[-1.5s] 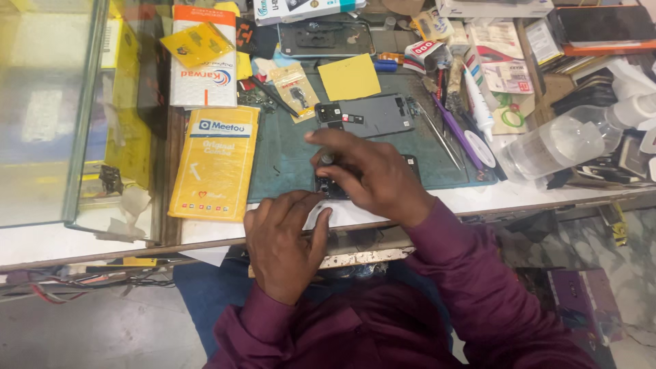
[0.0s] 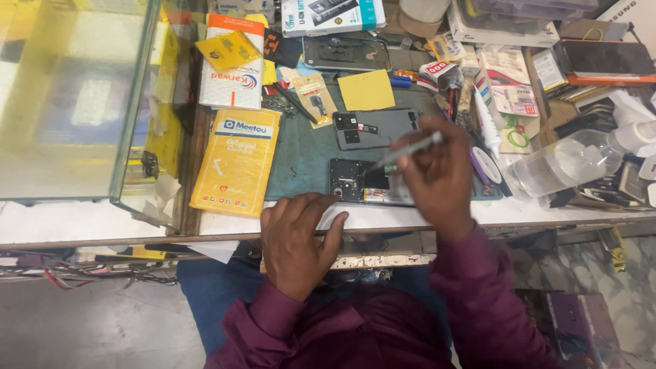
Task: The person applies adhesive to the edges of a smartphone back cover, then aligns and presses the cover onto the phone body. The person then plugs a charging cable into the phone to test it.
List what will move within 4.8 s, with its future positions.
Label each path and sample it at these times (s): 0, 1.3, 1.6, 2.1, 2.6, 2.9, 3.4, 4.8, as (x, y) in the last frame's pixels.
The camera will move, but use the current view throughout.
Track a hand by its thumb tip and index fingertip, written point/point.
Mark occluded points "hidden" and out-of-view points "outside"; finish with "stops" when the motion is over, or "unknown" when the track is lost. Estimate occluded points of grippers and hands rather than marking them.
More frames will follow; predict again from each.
grey precision screwdriver: (406, 152) (395, 215) (397, 214) (396, 212) (389, 213) (401, 174) (374, 158) (353, 171)
left hand: (342, 216)/(334, 197) (347, 225)/(342, 223) (347, 224)/(345, 221) (345, 226)/(347, 219) (348, 227)/(344, 224) (348, 222)/(338, 198) stops
right hand: (401, 163)/(427, 124) (391, 224)/(417, 201) (395, 223)/(422, 196) (394, 220)/(420, 192) (388, 222)/(412, 190) (396, 184)/(424, 147) (367, 169)/(376, 125) (343, 183)/(339, 140)

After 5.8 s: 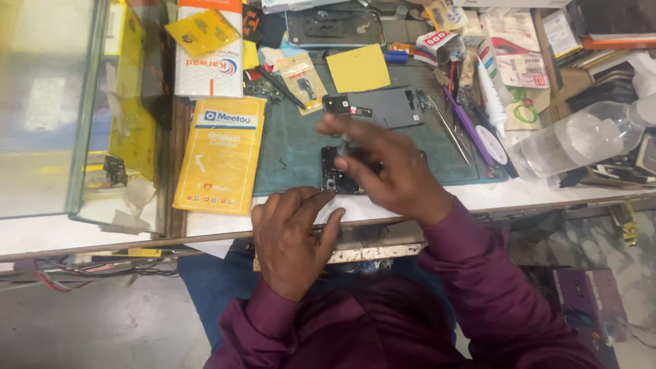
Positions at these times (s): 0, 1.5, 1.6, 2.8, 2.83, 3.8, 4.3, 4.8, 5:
grey precision screwdriver: (343, 147) (449, 121) (451, 121) (448, 135) stops
black smartphone with exposed battery: (371, 170) (371, 170) (371, 170) (374, 169) (374, 169) (412, 172) (401, 181) (372, 202) (376, 204)
left hand: (340, 213)/(331, 192) (338, 212)/(329, 193) (339, 211)/(329, 192) (339, 212)/(329, 195) (339, 212)/(330, 195) (344, 216)/(333, 198) (344, 216)/(334, 202) (357, 223)/(364, 212) (362, 220)/(368, 216)
right hand: (341, 166)/(333, 120) (436, 125)/(456, 106) (441, 122)/(459, 108) (369, 199)/(370, 138) (370, 199)/(369, 139) (441, 190)/(387, 143) (414, 212)/(389, 150) (366, 235)/(369, 160) (370, 239)/(374, 160)

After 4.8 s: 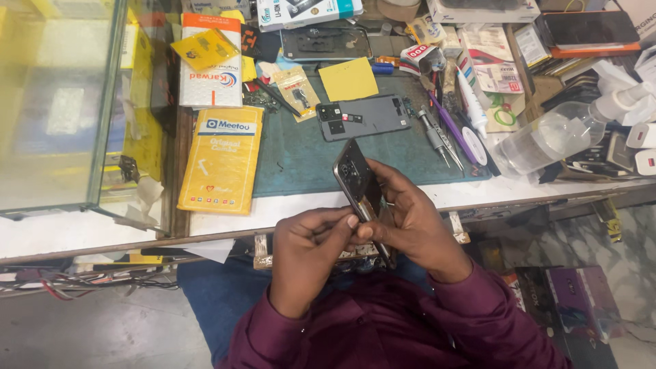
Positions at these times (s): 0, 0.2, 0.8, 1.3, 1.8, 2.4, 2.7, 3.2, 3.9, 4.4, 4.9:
black smartphone with exposed battery: (365, 200) (369, 202) (367, 203) (366, 199) (367, 199) (371, 194) (383, 214) (380, 225) (377, 239) (376, 240) (373, 242)
left hand: (351, 220)/(358, 211) (356, 218)/(362, 215) (357, 224)/(361, 217) (354, 225)/(358, 217) (352, 225)/(356, 218) (355, 222)/(359, 214) (363, 211)/(327, 159) (354, 187)/(357, 181) (357, 194)/(367, 196) stops
right hand: (360, 230)/(361, 162) (364, 234)/(365, 161) (358, 242)/(369, 163) (356, 238)/(372, 161) (356, 237)/(375, 160) (358, 243)/(391, 153) (402, 223)/(372, 176) (407, 232)/(357, 210) (396, 255)/(354, 222) (396, 253)/(356, 222) (390, 257)/(353, 226)

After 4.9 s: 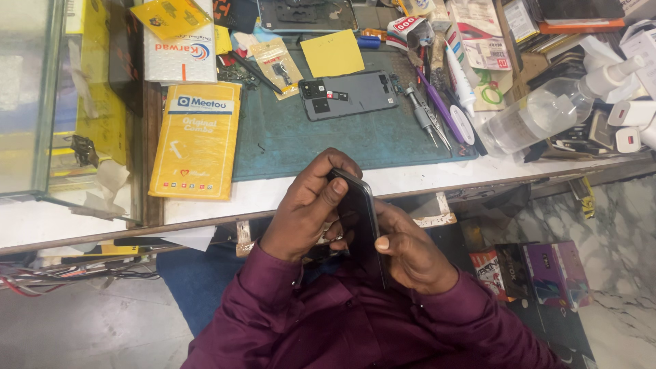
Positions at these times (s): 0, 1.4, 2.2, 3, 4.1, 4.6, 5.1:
black smartphone with exposed battery: (361, 225) (364, 209) (320, 203) (295, 224) (319, 253) (274, 222) (267, 211)
left hand: (340, 178)/(351, 182) (337, 158)/(345, 160) (316, 245)/(318, 159) (240, 190)/(312, 168) (354, 313)/(322, 205) (189, 203)/(269, 163) (188, 193)/(263, 155)
right hand: (379, 240)/(339, 209) (401, 216)/(341, 202) (330, 266)/(335, 162) (344, 97)/(344, 89) stops

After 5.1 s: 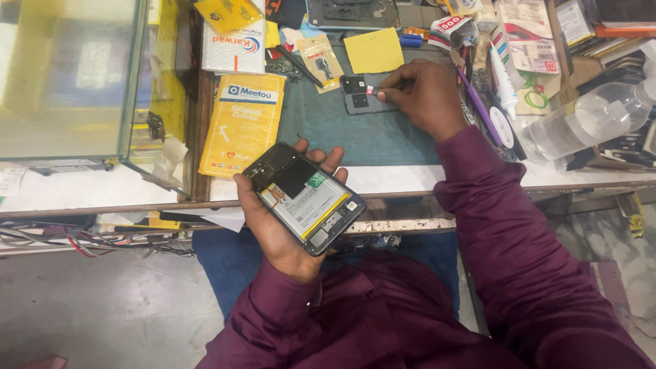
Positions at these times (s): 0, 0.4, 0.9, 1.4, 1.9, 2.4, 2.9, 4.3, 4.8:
black smartphone with exposed battery: (301, 197) (317, 208) (345, 223) (378, 202) (322, 184) (323, 192) (325, 192) (334, 189) (347, 197)
black SIM tray with red and white card: (374, 91) (374, 91) (379, 90) (379, 90) (379, 90) (373, 92) (375, 91) (394, 232) (391, 238)
left hand: (232, 174)/(302, 144) (238, 187)/(347, 146) (376, 262)/(399, 152) (319, 209)/(284, 123) (325, 176)/(317, 164) (326, 176)/(316, 166) (334, 179)/(324, 166) (339, 177)/(333, 163) (362, 186)/(352, 170)
right hand: (380, 97)/(385, 86) (380, 96)/(384, 86) (402, 214)/(399, 221) (397, 239)/(413, 219) (382, 243)/(377, 201) (379, 98)/(381, 88) (383, 96)/(386, 91) (408, 237)/(399, 229) (403, 244)/(391, 237)

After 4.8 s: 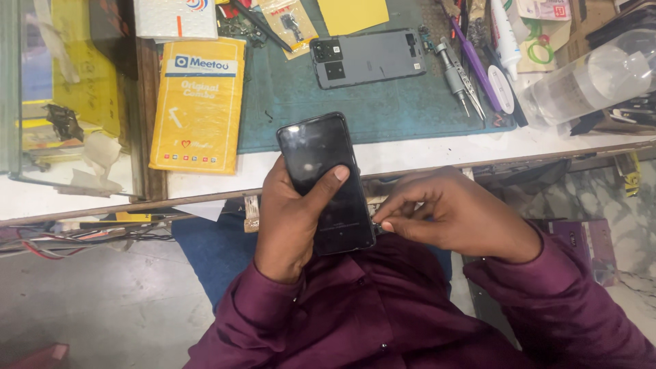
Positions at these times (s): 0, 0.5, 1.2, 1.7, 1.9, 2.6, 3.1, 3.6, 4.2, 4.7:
black smartphone with exposed battery: (326, 184) (322, 179) (326, 168) (383, 228) (379, 185) (366, 121) (359, 112) stops
T-7000 adhesive tube: (504, 33) (504, 33) (504, 33) (504, 33) (504, 33) (504, 33) (504, 33) (505, 43) (506, 51) outside
left hand: (344, 169)/(332, 151) (339, 162)/(325, 140) (340, 158)/(323, 133) (360, 197)/(388, 192) (368, 191)/(381, 168) (342, 185)/(338, 157) (332, 173)/(329, 147) (327, 172)/(322, 144) (329, 174)/(321, 148) (332, 180)/(325, 152)
right hand: (392, 229)/(378, 222) (384, 221)/(378, 211) (389, 220)/(372, 204) (434, 170)/(429, 166) (430, 161)/(428, 123) (391, 157)/(364, 93) (387, 150)/(370, 83) outside (491, 23)/(521, 7) outside

